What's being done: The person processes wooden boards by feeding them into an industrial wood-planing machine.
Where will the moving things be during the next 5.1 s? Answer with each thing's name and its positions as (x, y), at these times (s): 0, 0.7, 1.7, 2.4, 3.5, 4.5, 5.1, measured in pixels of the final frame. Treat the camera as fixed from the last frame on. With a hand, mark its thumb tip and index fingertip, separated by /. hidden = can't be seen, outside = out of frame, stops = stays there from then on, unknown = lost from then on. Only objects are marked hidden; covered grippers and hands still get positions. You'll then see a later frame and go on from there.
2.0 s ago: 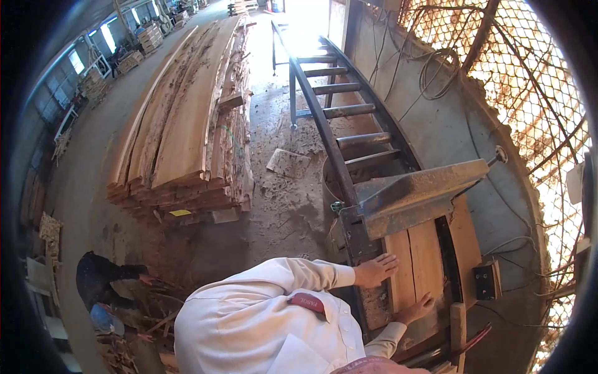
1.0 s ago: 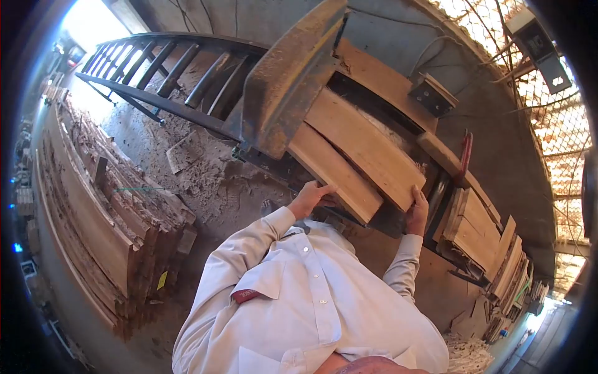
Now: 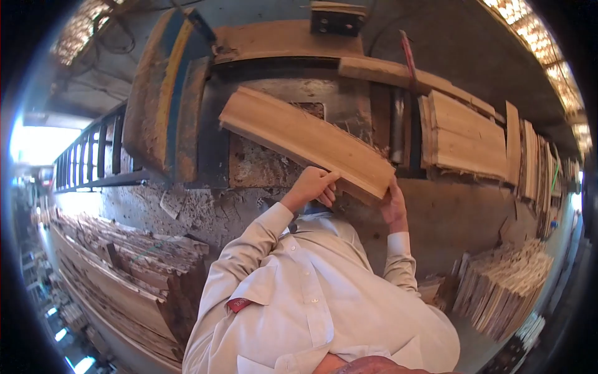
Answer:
pair of short wooden boards: (306, 143) (320, 175) (429, 235) (499, 243) (552, 183) hidden hidden
left hand: (339, 173)/(335, 186) (288, 163)/(293, 158) (428, 252)/(426, 236) (506, 252)/(502, 242) (553, 178)/(550, 169) (502, 219)/(496, 218) (440, 286)/(433, 289)
right hand: (393, 177)/(378, 173) (373, 225)/(373, 215) (431, 283)/(425, 276) (475, 291)/(466, 288) (546, 214)/(539, 214) (518, 180)/(513, 175) (451, 214)/(447, 209)

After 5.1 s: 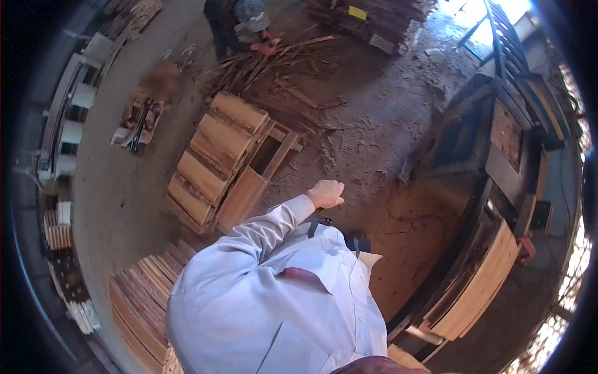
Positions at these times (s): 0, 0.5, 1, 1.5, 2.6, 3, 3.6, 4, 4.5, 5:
left hand: (341, 202)/(337, 192) (316, 173)/(306, 175) (332, 144)/(325, 151) (345, 79)/(341, 87) (361, 27)/(357, 29) (376, 20)/(369, 21) outside outside outside outside
right hand: (381, 262)/(379, 262) (408, 197)/(405, 202) (425, 140)/(423, 148) (431, 118)/(431, 120) (432, 55)/(430, 59) (442, 57)/(440, 60) outside/(434, 1) outside stops

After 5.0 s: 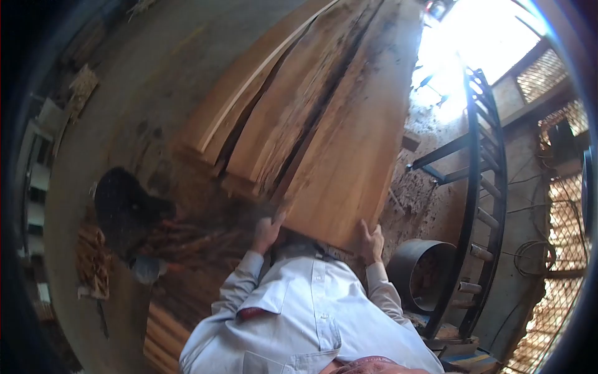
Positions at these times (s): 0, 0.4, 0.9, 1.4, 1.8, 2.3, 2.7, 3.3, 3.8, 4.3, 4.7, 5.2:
long wide wooden plank: (364, 122) (369, 111) (370, 105) (365, 105) (368, 103) (377, 108) (394, 141) (355, 231) (352, 240) (367, 247) (347, 268) (281, 323)
left hand: (284, 215)/(276, 225) (281, 216)/(286, 221) (285, 211)/(286, 225) (280, 214)/(283, 223) (283, 214)/(285, 218) (285, 215)/(287, 219) (305, 255)/(305, 260) (267, 338)/(271, 341) (268, 340)/(258, 333) (272, 346)/(262, 335) (265, 345)/(257, 333) (225, 373)/(222, 366)
right hand: (363, 222)/(371, 226) (363, 225)/(371, 230) (366, 222)/(370, 228) (366, 222)/(369, 226) (366, 222)/(371, 226) (367, 225)/(371, 225) (386, 259)/(387, 257) (342, 343)/(347, 337) (330, 353)/(333, 346) (329, 358)/(337, 349) (317, 373)/(324, 362) outside

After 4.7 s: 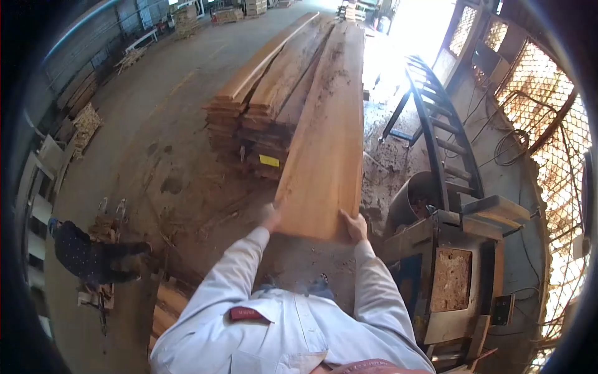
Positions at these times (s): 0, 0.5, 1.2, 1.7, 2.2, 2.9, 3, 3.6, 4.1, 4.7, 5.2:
long wide wooden plank: (332, 122) (279, 173) (310, 148) (309, 141) (312, 138) (297, 139) (295, 140) (290, 149) (318, 163) (363, 191) (362, 191)
left hand: (285, 203)/(276, 211) (243, 251)/(239, 258) (241, 247)/(238, 264) (241, 244)/(241, 263) (238, 244)/(237, 258) (200, 216)/(199, 229) (198, 213)/(196, 226) (192, 229)/(199, 230) (216, 258)/(221, 257) (264, 301)/(267, 295) (273, 303)/(276, 300)
right hand: (341, 213)/(346, 215) (298, 262)/(305, 261) (308, 268)/(319, 272) (311, 264)/(319, 271) (297, 266)/(306, 272) (242, 257)/(253, 265) (237, 253)/(249, 264) (240, 255)/(245, 265) (272, 282)/(274, 291) (325, 317)/(326, 325) (338, 316)/(337, 325)

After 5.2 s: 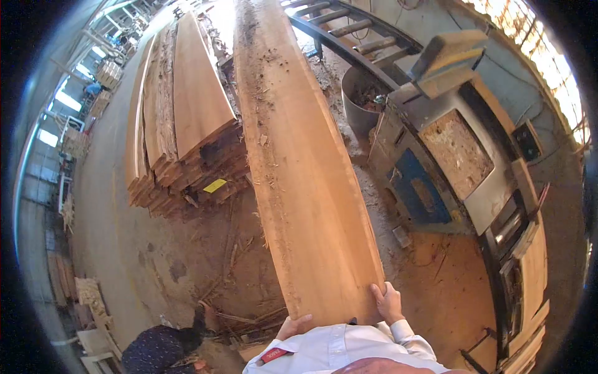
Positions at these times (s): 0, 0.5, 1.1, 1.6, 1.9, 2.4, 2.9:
long wide wooden plank: (294, 150) (275, 116) (303, 104) (386, 109) (394, 120) (413, 114) (436, 107)
left hand: (309, 316)/(311, 309) (299, 291)/(302, 285) (330, 270)/(333, 262) (421, 246)/(420, 240) (433, 233)/(434, 231) (440, 235)/(437, 241) (468, 219)/(467, 221)
right hand: (372, 286)/(380, 291) (363, 257)/(372, 259) (397, 223)/(401, 229) (474, 233)/(479, 227) (450, 251)/(437, 250) (455, 238)/(442, 235) (479, 221)/(471, 230)

